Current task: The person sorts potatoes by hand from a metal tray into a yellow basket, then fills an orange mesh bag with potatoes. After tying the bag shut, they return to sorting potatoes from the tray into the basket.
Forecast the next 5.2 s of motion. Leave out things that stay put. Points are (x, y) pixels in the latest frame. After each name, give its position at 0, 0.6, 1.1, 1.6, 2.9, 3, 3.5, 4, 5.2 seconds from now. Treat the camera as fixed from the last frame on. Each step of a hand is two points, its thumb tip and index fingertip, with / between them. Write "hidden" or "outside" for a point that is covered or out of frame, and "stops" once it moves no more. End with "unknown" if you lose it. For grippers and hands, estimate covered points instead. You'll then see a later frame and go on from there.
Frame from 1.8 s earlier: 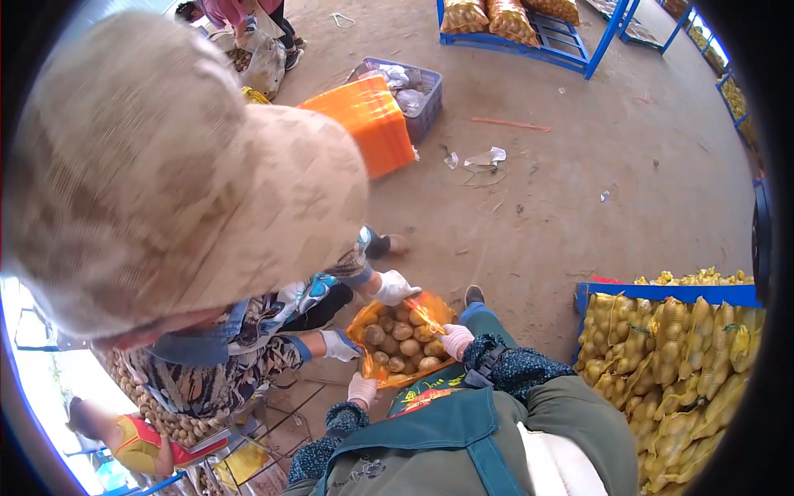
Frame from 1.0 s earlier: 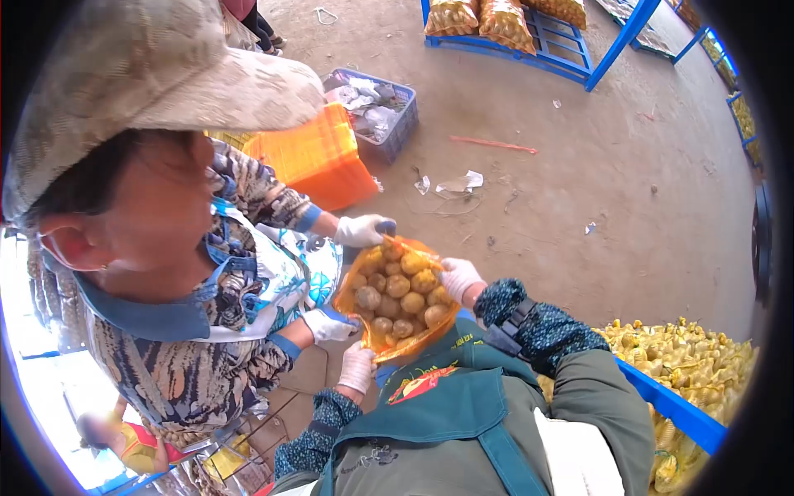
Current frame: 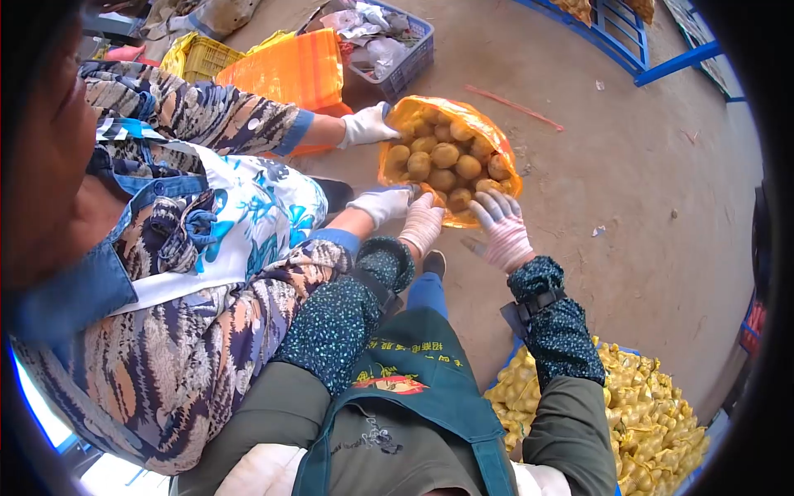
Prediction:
orange mesh bag full of potatoes: (449, 159) (440, 152) hidden hidden (428, 87) stops
empty orange mesh bag: hidden hidden hidden hidden (269, 72) (272, 67) (275, 63) (278, 49) (283, 46)
left hand: (443, 208)/(436, 200) (405, 296)/(409, 280) (358, 284)/(363, 274) (322, 354)/(326, 342) (219, 293)/(225, 293) (214, 278)/(221, 280) (197, 192)/(205, 196) (259, 73)/(263, 73) (266, 33)/(269, 43)
right hand: (470, 234)/(472, 198) (461, 176)/(459, 168) (408, 200)/(396, 187) (531, 227)/(536, 217) (307, 63)/(324, 56) (318, 52)/(335, 45) (324, 47)/(332, 51) (298, 44)/(306, 47) (310, 27)/(315, 30)

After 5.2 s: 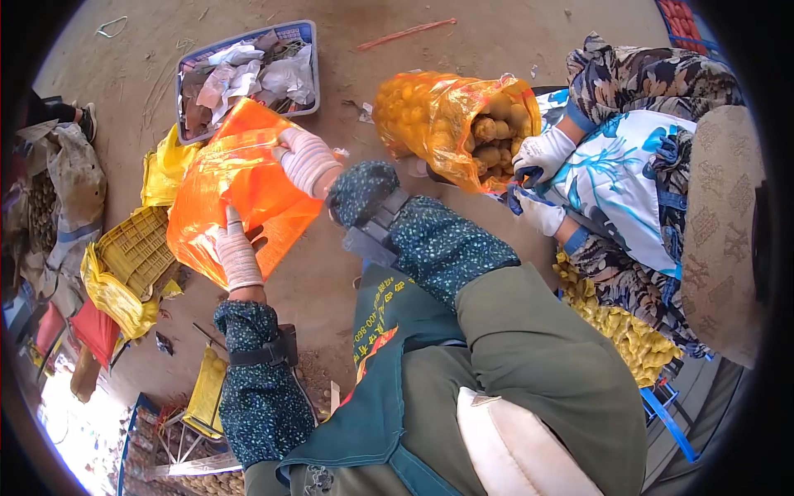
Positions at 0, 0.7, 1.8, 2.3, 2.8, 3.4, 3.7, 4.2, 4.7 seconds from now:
empty orange mesh bag: (236, 192) (215, 205) (186, 238) (181, 249) (199, 224) (182, 304) (184, 284) (229, 347) (310, 427)
left hand: (230, 207)/(235, 210) (237, 193)/(263, 190) (194, 227)/(230, 229) (171, 262)/(190, 261) (168, 325)/(177, 310) (198, 372)/(205, 354) (185, 369)/(191, 352) (234, 433)/(233, 420) (331, 477)/(328, 469)
right hand: (272, 150)/(277, 148) (258, 194)/(253, 185) (200, 202)/(203, 196) (187, 211)/(189, 208) (218, 115)/(218, 112) (166, 236)/(145, 237) (236, 359)/(221, 378) (250, 181)/(214, 170) (224, 219)/(217, 204)

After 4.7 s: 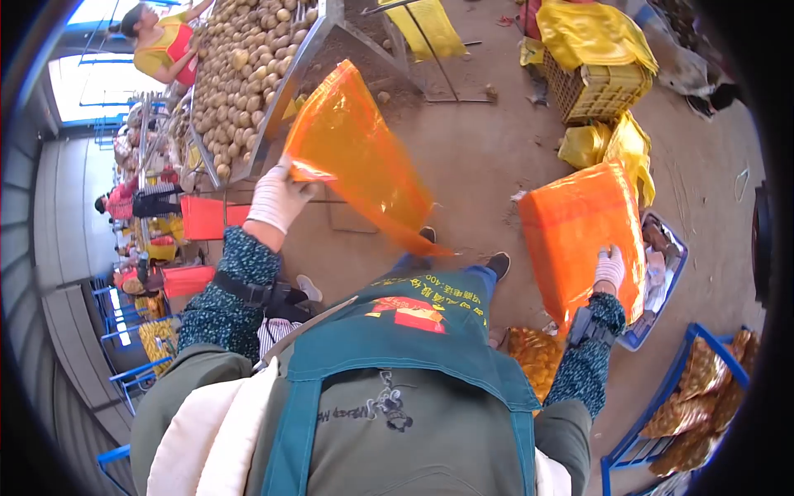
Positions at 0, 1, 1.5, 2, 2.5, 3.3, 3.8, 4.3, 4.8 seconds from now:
empty orange mesh bag: (357, 155) (239, 182) (211, 207) (225, 234) (293, 189) (317, 229) (300, 262) (269, 276) (286, 292)
left hand: (286, 158)/(298, 158) (270, 203)/(277, 187) (250, 213)/(255, 207) (272, 243)/(270, 223) (298, 226)/(305, 221) (276, 231)/(281, 225) (241, 272)/(245, 266) (269, 280)/(265, 278) (289, 309)/(292, 308)
right hand: (598, 248)/(607, 245) (274, 195)/(284, 192) (238, 208)/(246, 226) (246, 206)/(260, 219) (300, 221)/(324, 229) (360, 203)/(365, 210) (376, 224)/(390, 225) (265, 264)/(274, 265) (266, 287)/(276, 289)

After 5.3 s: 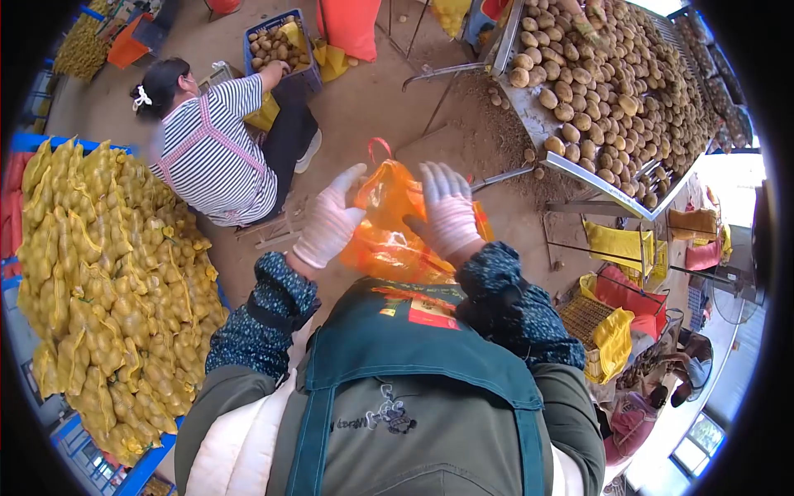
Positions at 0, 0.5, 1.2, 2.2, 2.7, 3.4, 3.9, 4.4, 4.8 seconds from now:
empty orange mesh bag: (399, 223) (438, 180) (413, 155) (460, 110) (462, 105) (461, 110) (466, 114) (473, 131) (480, 152)
left hand: (358, 208)/(358, 170) (375, 186)/(384, 181) (358, 133)/(365, 128) (421, 99)/(422, 91) (421, 90)/(422, 84) (419, 95)/(418, 90) (434, 113)/(427, 107) (426, 166)/(425, 166) (444, 189)/(435, 189)
right hand: (416, 209)/(427, 170) (471, 180)/(471, 171) (461, 179)/(462, 172) (491, 109)/(488, 105) (496, 103)/(492, 103) (486, 95)/(485, 96) (493, 124)/(495, 118) (515, 159)/(515, 157) (528, 178)/(528, 180)

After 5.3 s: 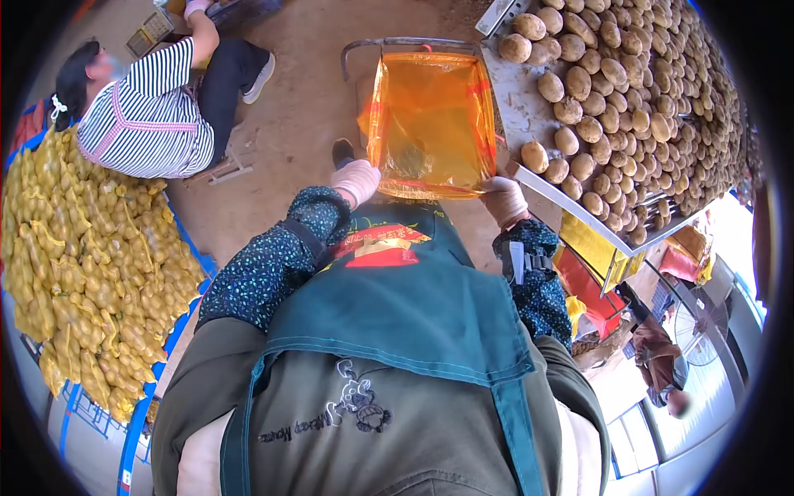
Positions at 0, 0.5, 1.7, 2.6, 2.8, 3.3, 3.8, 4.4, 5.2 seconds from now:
empty orange mesh bag: (432, 124) (431, 125) (433, 108) (449, 112) (456, 112) (473, 135) stops
metal wire bag stand: (422, 122) (424, 123) (416, 109) (438, 115) (444, 116) (461, 150) stops
large oblong potato: hidden hidden (583, 32) (583, 32) (583, 32) (583, 32) (583, 32) (592, 34) (606, 39)
left hand: (376, 170)/(365, 177) (376, 182)/(368, 184) (395, 74)/(384, 50) (417, 46)/(418, 29) (423, 50)/(420, 34) outside outside (581, 35)/(587, 48) (619, 29)/(617, 39)
right hand: (484, 180)/(473, 159) (480, 174)/(475, 178) (459, 192)/(451, 185) (479, 185)/(489, 192) (494, 173)/(509, 174) outside/(532, 3) (510, 1)/(528, 8) (517, 1)/(528, 11) (515, 5)/(530, 16)

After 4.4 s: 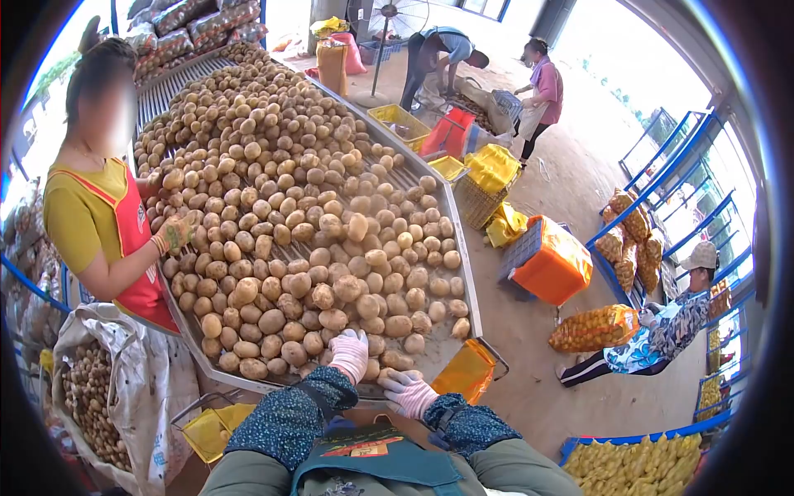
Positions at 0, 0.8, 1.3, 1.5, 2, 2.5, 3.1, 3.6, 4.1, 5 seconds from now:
large oblong potato: (354, 341) (360, 338) (342, 344) (333, 349) (276, 392) (217, 438) hidden hidden hidden hidden
oval brown potato: hidden hidden hidden hidden hidden hidden (368, 312) (396, 324) (391, 324) (368, 320)
round brown potato: hidden hidden hidden hidden hidden (367, 371) (367, 371) (367, 371) (367, 371) (348, 363)
left hand: (359, 347)/(358, 333) (355, 340)/(343, 324) (351, 366)/(347, 335) (335, 351)/(341, 340) (254, 384)/(276, 379) (202, 437)/(211, 438) (287, 380)/(281, 372) (332, 369)/(327, 361) (371, 345)/(368, 343) (345, 342)/(357, 342)
right hand: (391, 405)/(389, 395) (395, 404)/(390, 392) (390, 397)/(389, 389) (388, 394)/(386, 388) (383, 395)/(381, 388) (385, 392)/(385, 386) (369, 311)/(372, 289) (422, 351)/(420, 330) (392, 337)/(395, 313) (368, 322)/(375, 298)

